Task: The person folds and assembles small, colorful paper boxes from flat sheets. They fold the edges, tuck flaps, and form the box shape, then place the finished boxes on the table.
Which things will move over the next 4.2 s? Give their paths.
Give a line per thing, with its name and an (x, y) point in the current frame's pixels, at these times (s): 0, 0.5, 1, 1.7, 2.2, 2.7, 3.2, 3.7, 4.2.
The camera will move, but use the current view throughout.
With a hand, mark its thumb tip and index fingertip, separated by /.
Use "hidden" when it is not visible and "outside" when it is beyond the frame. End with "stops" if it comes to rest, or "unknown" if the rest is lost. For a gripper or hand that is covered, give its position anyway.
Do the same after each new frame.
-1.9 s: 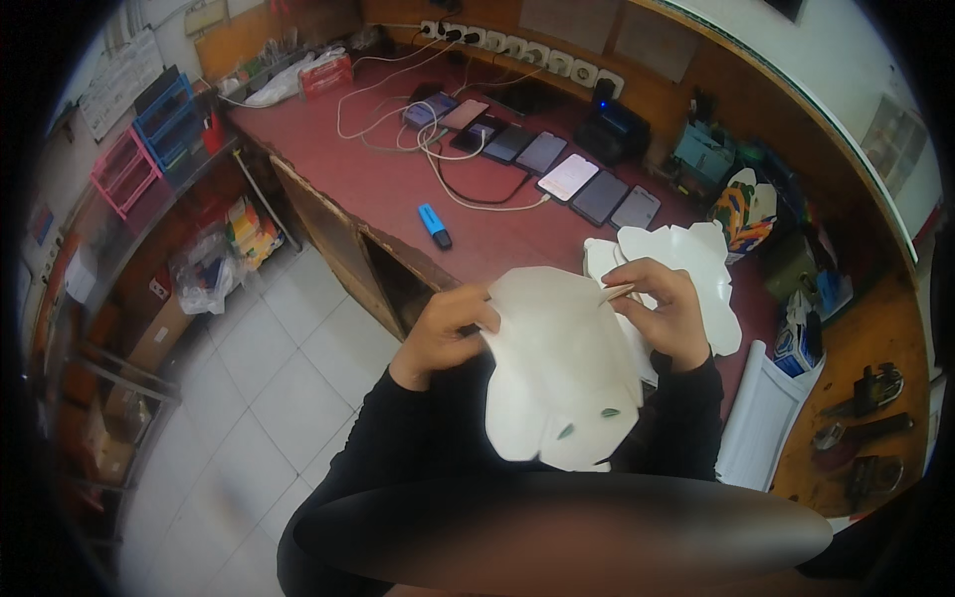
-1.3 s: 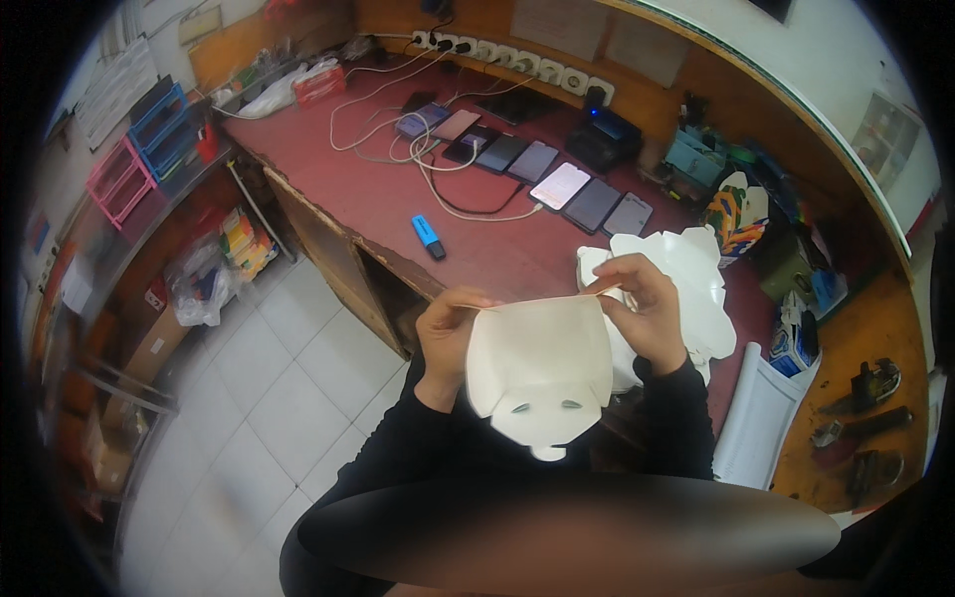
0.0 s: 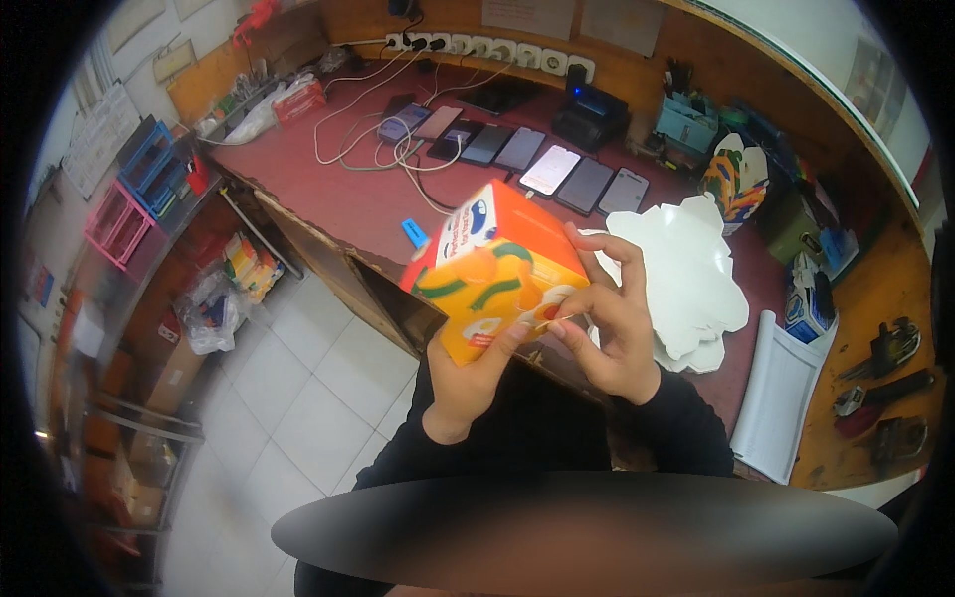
colorful printed paper box: (497, 272) (491, 264) (509, 296) (521, 299) (513, 333) (516, 323) (531, 329) stops
left hand: (522, 332)/(499, 293) (516, 330)/(494, 287) (523, 357)/(506, 300) (520, 329)/(518, 310) (516, 324)/(516, 303) (526, 326)/(513, 308) (541, 331)/(506, 298) (567, 342)/(540, 308) (571, 336)/(548, 306)
right hand: (557, 319)/(562, 325) (556, 322)/(567, 322) (549, 344)/(572, 268) (556, 314)/(553, 290) (540, 331)/(527, 310) (545, 335)/(530, 307) (581, 332)/(562, 322) (585, 340)/(584, 334) (593, 338)/(600, 333)

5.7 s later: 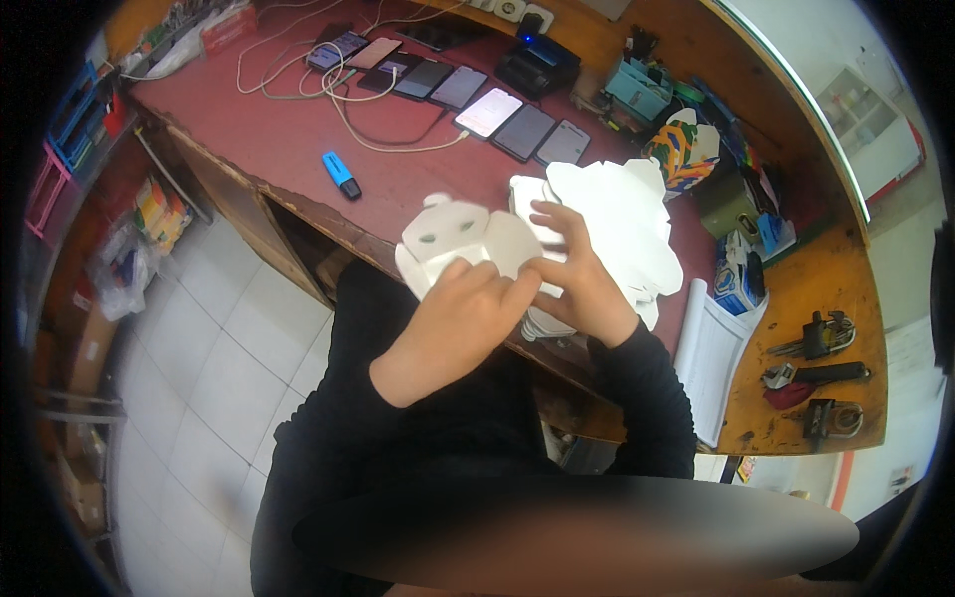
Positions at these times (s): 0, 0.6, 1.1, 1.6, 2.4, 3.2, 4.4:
colorful printed paper box: (469, 257) (485, 244) (498, 261) (486, 268) (705, 134) (707, 142) (688, 135)
left hand: (502, 313)/(519, 286) (484, 295)/(425, 194) (492, 312)/(442, 212) (473, 335)/(427, 204) (461, 281)/(434, 194) (462, 275)/(439, 190) (459, 272)/(441, 190)
right hand: (523, 297)/(527, 271) (515, 300)/(514, 268) (520, 301)/(512, 274) (540, 311)/(520, 302) (698, 150)/(702, 152) (713, 136)/(711, 134) (674, 133)/(673, 131)

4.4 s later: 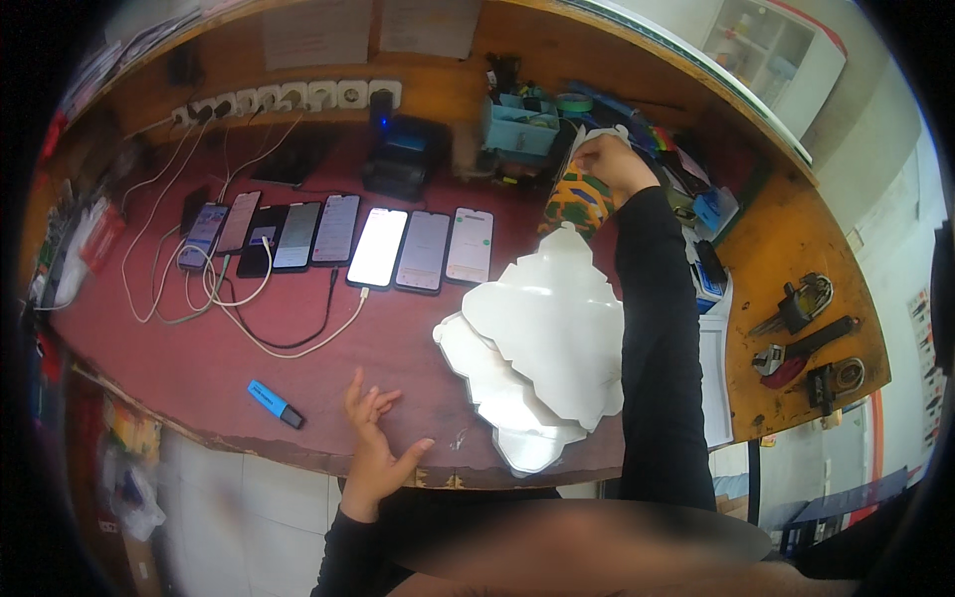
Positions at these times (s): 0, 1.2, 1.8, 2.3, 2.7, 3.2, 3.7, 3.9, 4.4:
colorful printed paper box: (592, 161) (704, 354) (613, 399) (483, 407) (491, 445) (506, 498) (507, 505) (511, 491) (489, 480)
stack of nested colorful paper boxes: (579, 200) (504, 359) (458, 412) (390, 420) (389, 444) (392, 478) (392, 490) stops
left hand: (429, 443)/(372, 384) (436, 427)/(324, 309) (390, 436)/(343, 358) (409, 480)/(348, 425) (432, 509)/(373, 443) (431, 528)/(375, 458) (421, 531)/(366, 456) (419, 529)/(364, 453) (420, 526)/(364, 448)
right hand: (577, 167)/(574, 163) (593, 377)/(600, 348) (575, 374)/(612, 295) (453, 463)/(471, 449) (473, 469)/(497, 472) (479, 469)/(515, 479) (482, 486)/(509, 487) (486, 472)/(519, 469) (475, 464)/(509, 466)

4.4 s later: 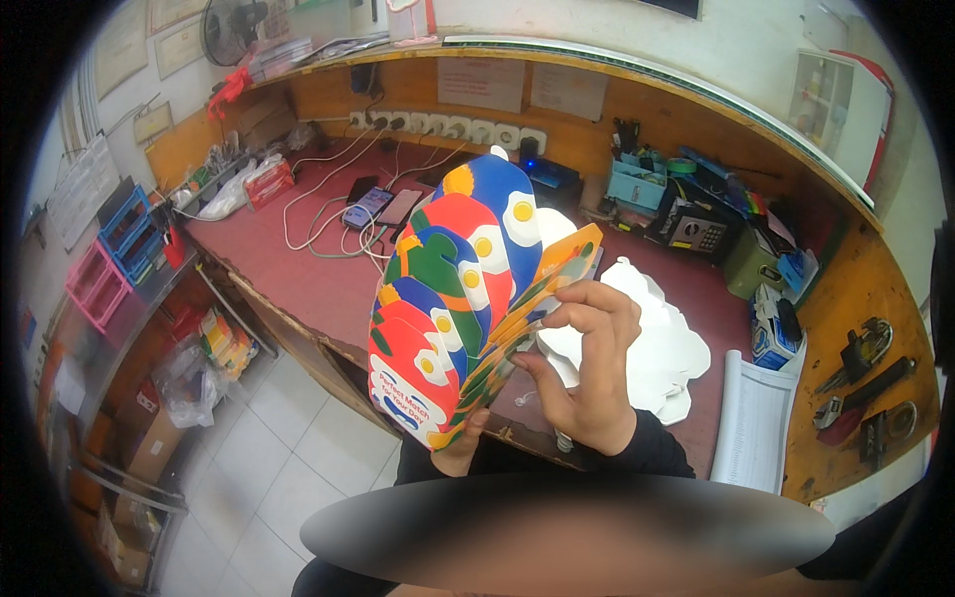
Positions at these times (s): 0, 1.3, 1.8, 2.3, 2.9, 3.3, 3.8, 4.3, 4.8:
colorful printed paper box: (522, 224) (520, 236) (671, 195) (726, 234) stops
stack of nested colorful paper boxes: (470, 301) (465, 307) (625, 258) (715, 257) stops
paper box sheet, white inside with colorful print: (642, 337) (642, 337) (642, 337) (631, 336) (638, 340) (614, 311) (532, 335) (529, 348) (551, 318)
left hand: (463, 415)/(450, 349) (433, 402)/(423, 339) (545, 351)/(532, 292) (585, 403)/(600, 382) (583, 374)/(593, 360) (545, 335)/(549, 327) (497, 353)/(489, 349) (513, 385)/(511, 351) (541, 398)/(553, 372)
right hand: (528, 355)/(546, 317) (521, 371)/(606, 253) (607, 321)/(663, 240) (695, 282)/(751, 266) (644, 390)/(635, 362) (636, 333)/(636, 302) (586, 330)/(591, 309) (562, 354)/(589, 275) (577, 391)/(603, 363)

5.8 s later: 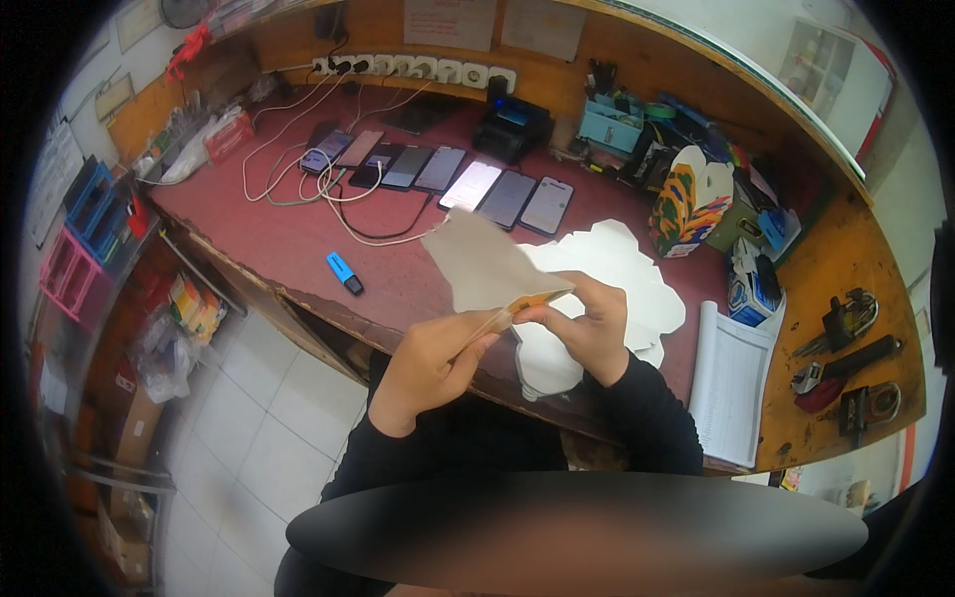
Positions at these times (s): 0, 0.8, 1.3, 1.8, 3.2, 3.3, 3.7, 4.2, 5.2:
paper box sheet, white inside with colorful print: (495, 278) (521, 271) (521, 268) (512, 279) (479, 329) (478, 330) (480, 324) (483, 306) (475, 300)
left hand: (485, 341)/(500, 314) (484, 346)/(507, 317) (456, 313)/(480, 298) (475, 332)/(469, 328) (486, 340)/(484, 309) (484, 343)/(484, 312) (485, 326)/(479, 306) (492, 327)/(490, 303) (490, 323)/(491, 298)
right hand: (522, 316)/(536, 278) (554, 264)/(561, 272) (564, 272)/(584, 285) (560, 281)/(567, 275) (527, 326)/(508, 313) (528, 330)/(510, 318) (525, 332)/(509, 312) (523, 308)/(553, 287) (519, 303)/(522, 288)

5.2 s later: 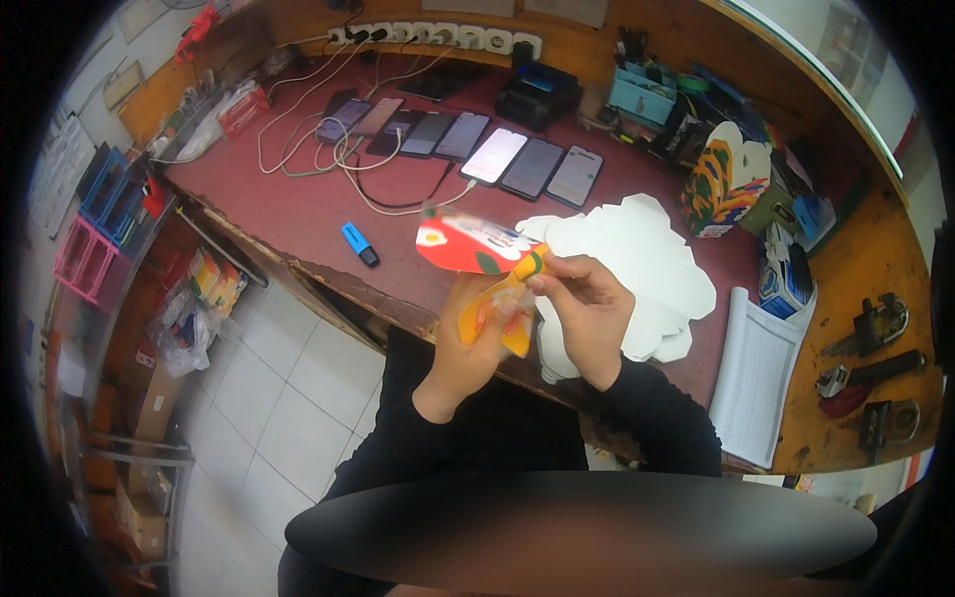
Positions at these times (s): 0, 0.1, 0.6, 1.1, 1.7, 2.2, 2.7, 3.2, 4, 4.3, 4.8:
paper box sheet, white inside with colorful print: (492, 278) (493, 285) (521, 269) (530, 267) (532, 295) (545, 303) (529, 316) (526, 312) (514, 322) (522, 308) (486, 276)
left hand: (510, 301)/(511, 274) (508, 302)/(508, 273) (507, 308)/(508, 274) (531, 301)/(521, 259) (483, 336)/(495, 336) (497, 329)/(490, 293) (516, 358)/(512, 341) (517, 357)/(511, 343) (500, 360)/(504, 311) (520, 358)/(524, 316) (501, 337)/(498, 340)
right hand: (541, 280)/(546, 264) (541, 282)/(537, 264) (548, 278)/(561, 257) (546, 295)/(544, 270) (578, 332)/(567, 298) (564, 335)/(550, 245) (534, 349)/(523, 262) (529, 335)/(520, 267) (526, 349)/(514, 292) (551, 340)/(543, 329) (539, 319)/(524, 319)

